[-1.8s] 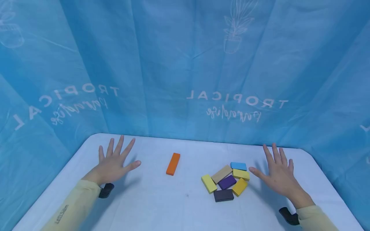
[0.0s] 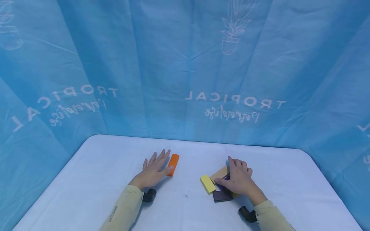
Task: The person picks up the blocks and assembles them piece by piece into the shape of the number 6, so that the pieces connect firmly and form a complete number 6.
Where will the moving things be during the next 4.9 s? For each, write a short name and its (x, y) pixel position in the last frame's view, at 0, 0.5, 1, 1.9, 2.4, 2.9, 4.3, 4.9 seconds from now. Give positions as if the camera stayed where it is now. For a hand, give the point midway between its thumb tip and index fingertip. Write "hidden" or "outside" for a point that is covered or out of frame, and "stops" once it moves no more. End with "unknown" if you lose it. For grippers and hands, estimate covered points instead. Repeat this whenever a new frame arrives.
natural wooden block: (220, 174) (220, 174) (218, 174) (217, 173) (213, 166) (208, 161) (194, 150) (189, 148)
right hand: (218, 167) (214, 171) (214, 173) (214, 171) (210, 164) (205, 159) (191, 148) (186, 146)

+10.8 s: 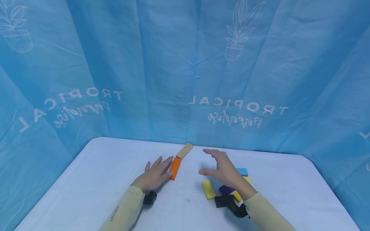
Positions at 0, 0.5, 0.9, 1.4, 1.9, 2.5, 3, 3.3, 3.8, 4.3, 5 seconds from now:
light yellow block: (209, 189) (209, 189) (209, 189) (209, 189) (209, 189) (207, 188) (200, 188) (193, 187) (183, 189) (177, 188) (173, 191)
left hand: (169, 165) (170, 157) (174, 155) (177, 156) stops
right hand: (197, 159) (202, 175) (203, 186) (202, 189) (202, 189) (200, 187) (193, 187) (187, 187) (177, 189) (172, 188) (167, 189)

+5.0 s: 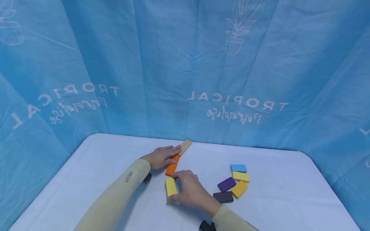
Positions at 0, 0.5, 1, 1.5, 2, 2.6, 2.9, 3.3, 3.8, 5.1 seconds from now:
right hand: (165, 186) (164, 185) (163, 185) (163, 185) (162, 184) (161, 183) (161, 184) (162, 184) (163, 184) (171, 181)

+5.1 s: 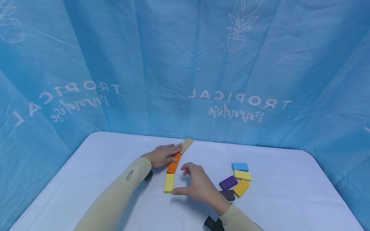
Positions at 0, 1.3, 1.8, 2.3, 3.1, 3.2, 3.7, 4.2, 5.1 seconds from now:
dark brown block: (228, 196) (228, 196) (228, 196) (225, 195) (222, 197) (221, 196) (220, 196) (217, 195) (202, 191)
right hand: (173, 179) (212, 187) (219, 193) (219, 196) (217, 198) (216, 198) (215, 197) (211, 196) (195, 192)

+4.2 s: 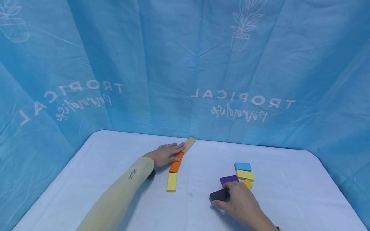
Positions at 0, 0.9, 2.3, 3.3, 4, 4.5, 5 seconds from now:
dark brown block: (220, 195) (205, 191) (187, 199) (182, 204) (182, 202) (181, 203) (179, 205)
right hand: (213, 196) (198, 191) (179, 198) (175, 204) (175, 201) (174, 202) (172, 205)

